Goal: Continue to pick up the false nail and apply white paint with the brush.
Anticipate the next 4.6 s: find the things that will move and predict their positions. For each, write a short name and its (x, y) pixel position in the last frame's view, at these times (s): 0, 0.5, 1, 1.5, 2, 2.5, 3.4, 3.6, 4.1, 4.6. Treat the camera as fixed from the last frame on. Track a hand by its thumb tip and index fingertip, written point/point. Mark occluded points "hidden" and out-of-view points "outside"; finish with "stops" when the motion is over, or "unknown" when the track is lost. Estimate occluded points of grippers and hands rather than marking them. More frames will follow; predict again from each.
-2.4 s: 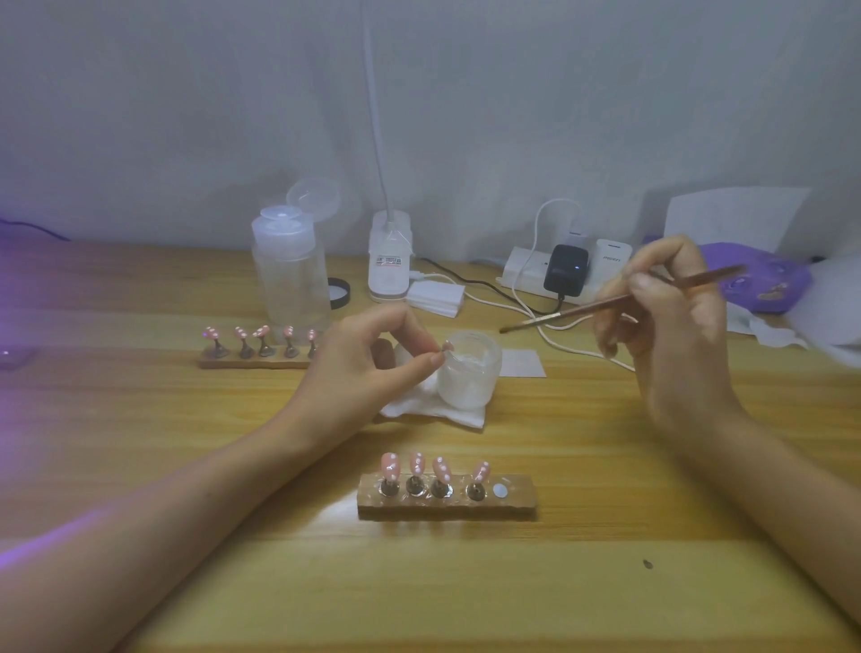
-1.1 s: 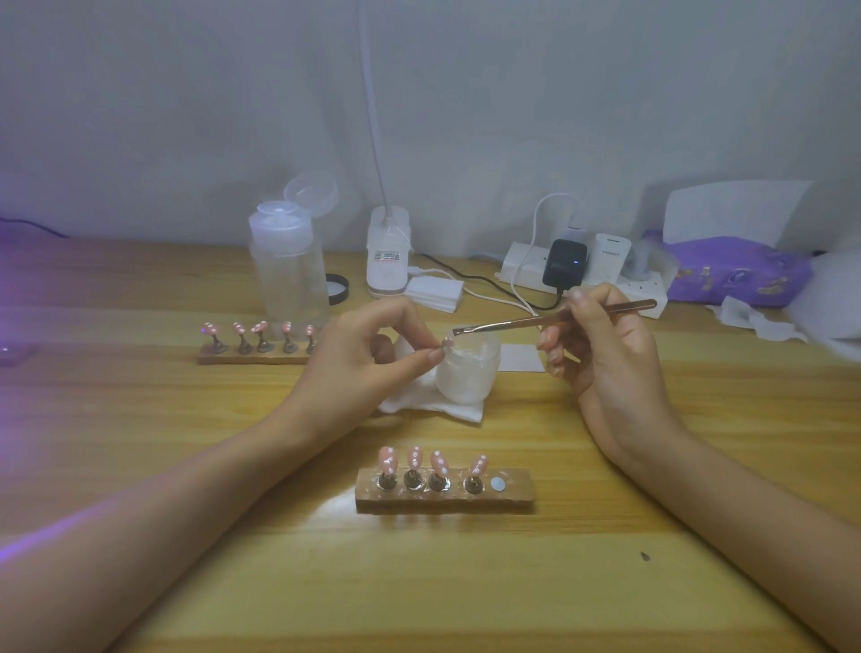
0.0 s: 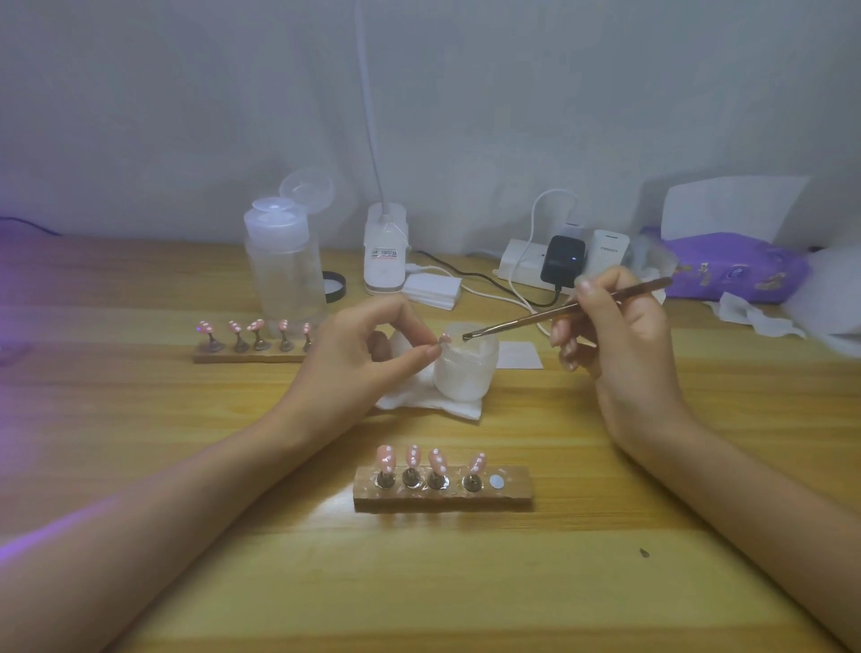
thin brown nail brush: (568, 310) (546, 317) (550, 318) (551, 321) (549, 320) (548, 316) (547, 321) (544, 317) (554, 315) (547, 322)
right hand: (579, 276)/(584, 305) (563, 285)/(570, 315) (566, 288)/(574, 315) (565, 289)/(573, 315) (564, 287)/(571, 314) (564, 285)/(573, 314) (559, 290)/(569, 316) (561, 285)/(571, 313) (569, 286)/(579, 312) (562, 291)/(569, 314)

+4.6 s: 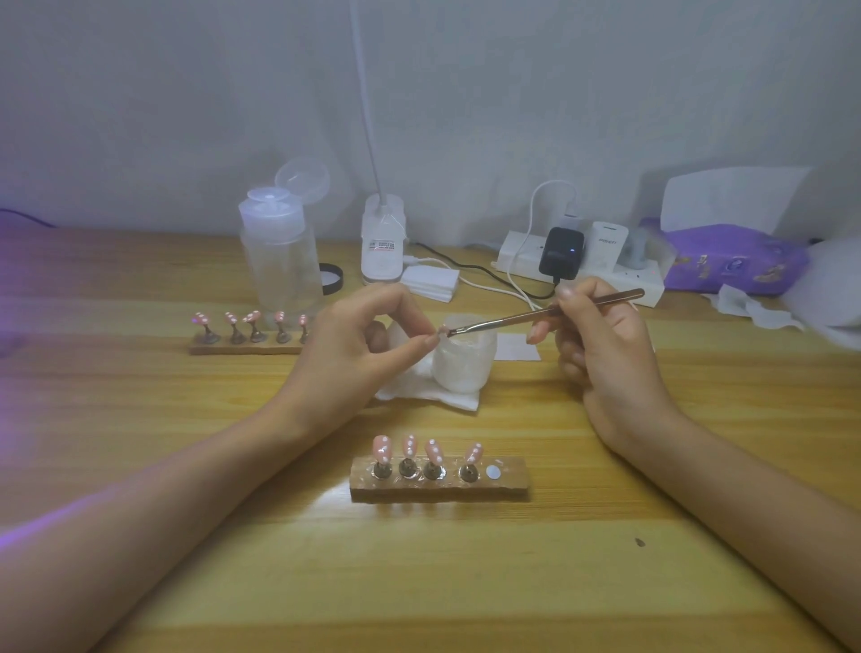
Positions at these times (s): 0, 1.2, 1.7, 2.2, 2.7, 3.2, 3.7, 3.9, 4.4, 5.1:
thin brown nail brush: (545, 314) (551, 305) (580, 297) (606, 300) (618, 240) (483, 245) (447, 261) (446, 255) (457, 261) (549, 412)
small pink dotted false nail on metal peg: (441, 333) (442, 332) (442, 332) (442, 332) (436, 320) (424, 312) (413, 296) (407, 292) (412, 301) (496, 454)
left hand: (433, 338)/(418, 345) (435, 337)/(420, 345) (433, 341)/(418, 346) (431, 338)/(419, 345) (435, 327)/(422, 334) (423, 321)/(394, 302) (408, 313)/(383, 295) (409, 312)/(399, 296) (406, 318)/(398, 299) (361, 265)/(392, 284)
right hand: (560, 283)/(567, 305) (568, 276)/(576, 303) (592, 258)/(605, 289) (603, 279)/(604, 280) (634, 221)/(593, 212) (424, 309)/(458, 295) (403, 306)/(410, 305) (401, 304)/(412, 303) (409, 314)/(419, 311) (489, 470)/(510, 469)

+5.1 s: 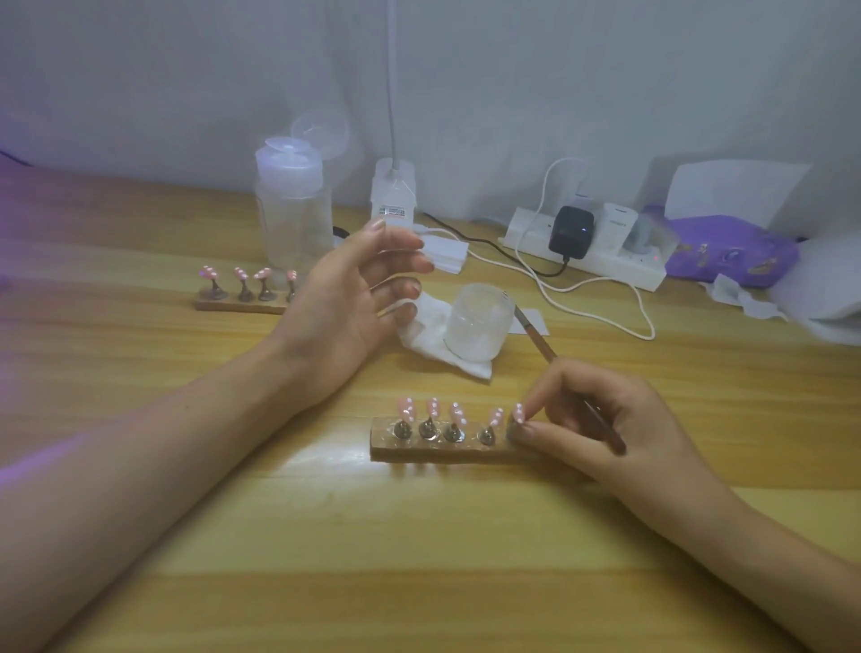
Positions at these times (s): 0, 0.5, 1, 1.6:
thin brown nail brush: (570, 381) (575, 388) (590, 382) (582, 393)
left hand: (389, 225)/(421, 247) (377, 108)/(428, 153) (422, 475)/(432, 364) (502, 426)/(517, 372)
right hand: (507, 435)/(531, 433) (516, 463)/(524, 419) (540, 460)/(545, 431) (534, 462)/(538, 435)

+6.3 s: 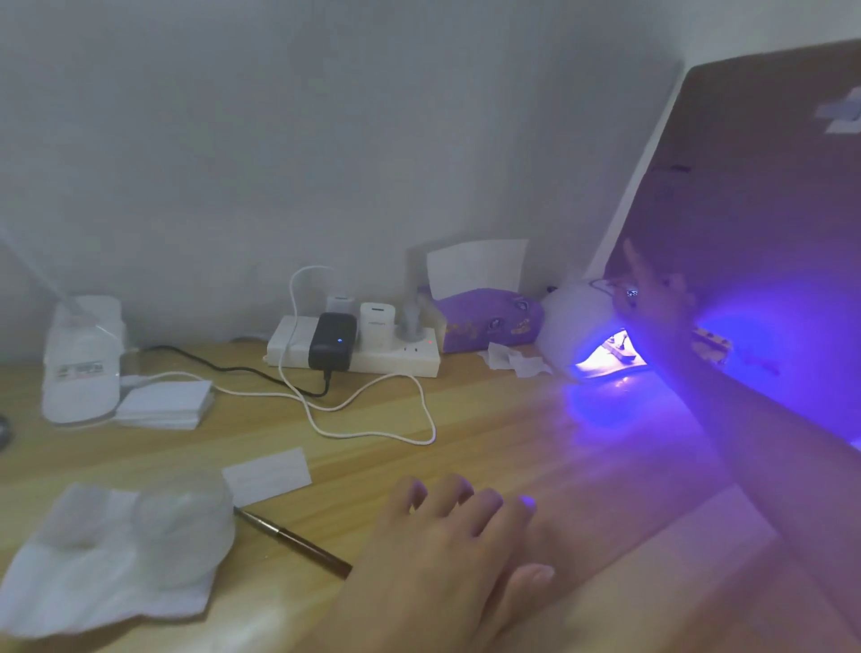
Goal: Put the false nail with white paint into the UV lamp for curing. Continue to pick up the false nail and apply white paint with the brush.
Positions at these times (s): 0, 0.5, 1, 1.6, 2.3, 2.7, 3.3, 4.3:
thin brown nail brush: (330, 560) (330, 560) (312, 597) (335, 594) (337, 401) (319, 411) (299, 416) (317, 412)
large pink dotted false nail on metal peg: hidden hidden outside outside outside outside outside (113, 476)
left hand: (541, 563)/(516, 526) (566, 628)/(564, 612) outside outside outside/(82, 600) outside/(58, 599) outside/(47, 605) (95, 491)/(68, 405)

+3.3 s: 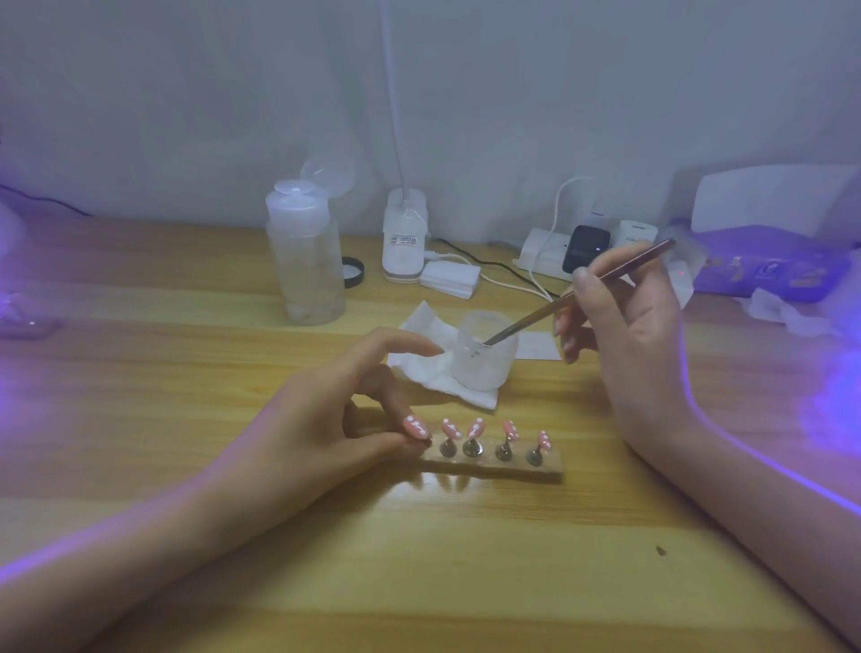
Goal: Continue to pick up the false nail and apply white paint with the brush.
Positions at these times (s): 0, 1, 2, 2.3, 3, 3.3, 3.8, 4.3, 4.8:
thin brown nail brush: (579, 294) (578, 302) (572, 301) (564, 300) (569, 305) (568, 303) stops
large pink dotted false nail on metal peg: (416, 428) (453, 300) (465, 327) stops
left hand: (423, 438)/(446, 349) (456, 299)/(452, 237) (460, 332)/(450, 282) (460, 340)/(454, 329) (466, 330)/(455, 336) stops
right hand: (575, 270)/(591, 275) (596, 275)/(603, 281) (593, 273)/(599, 288) (588, 274)/(596, 289) stops

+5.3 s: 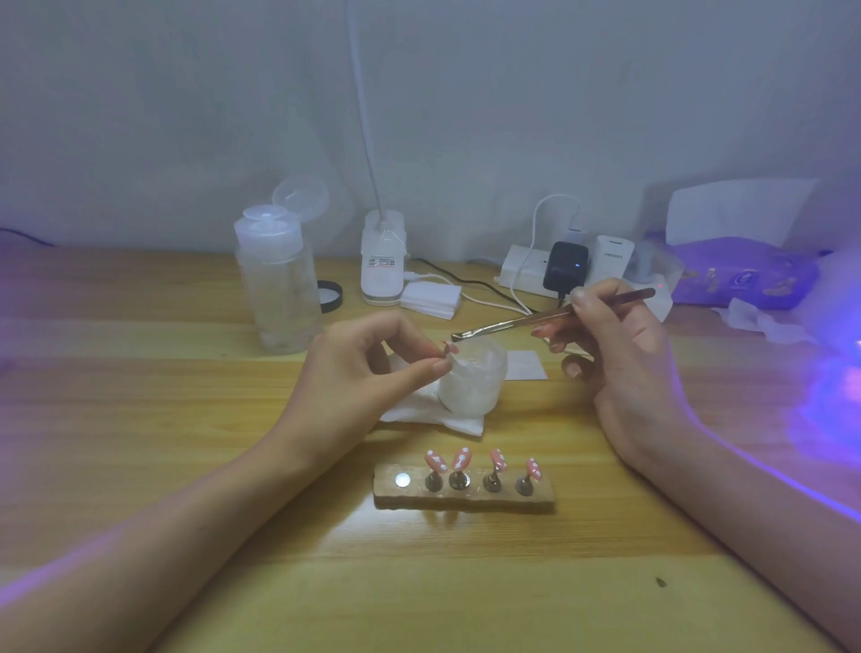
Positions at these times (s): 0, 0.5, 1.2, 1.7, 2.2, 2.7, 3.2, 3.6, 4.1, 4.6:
thin brown nail brush: (553, 315) (560, 317) (553, 325) (620, 270) (570, 343) (507, 340) (486, 336) (561, 288) (528, 294) (516, 317)
large pink dotted false nail on metal peg: (448, 349) (451, 348) (450, 348) (423, 326) (427, 333) (414, 347) (397, 338) (401, 302) (396, 288) (396, 326)
small frosted jar: (472, 378) (472, 378) (472, 378) (472, 378) (472, 378) (471, 373) (447, 373) stops
left hand: (447, 365)/(435, 371) (451, 364)/(436, 370) (453, 364)/(435, 371) (419, 338)/(414, 347) (419, 344)/(418, 350) (406, 353)/(404, 364) (394, 340)/(389, 351) (399, 304)/(394, 308) (395, 299)/(387, 299) (405, 328)/(399, 334)
right hand: (570, 289)/(582, 309) (574, 293)/(588, 307) (565, 300)/(579, 312) (648, 248)/(642, 271) (515, 388)/(520, 356) (475, 407)/(466, 348) (445, 406)/(448, 344) (520, 293)/(489, 281) (494, 269)/(527, 292) (485, 299)/(512, 320)

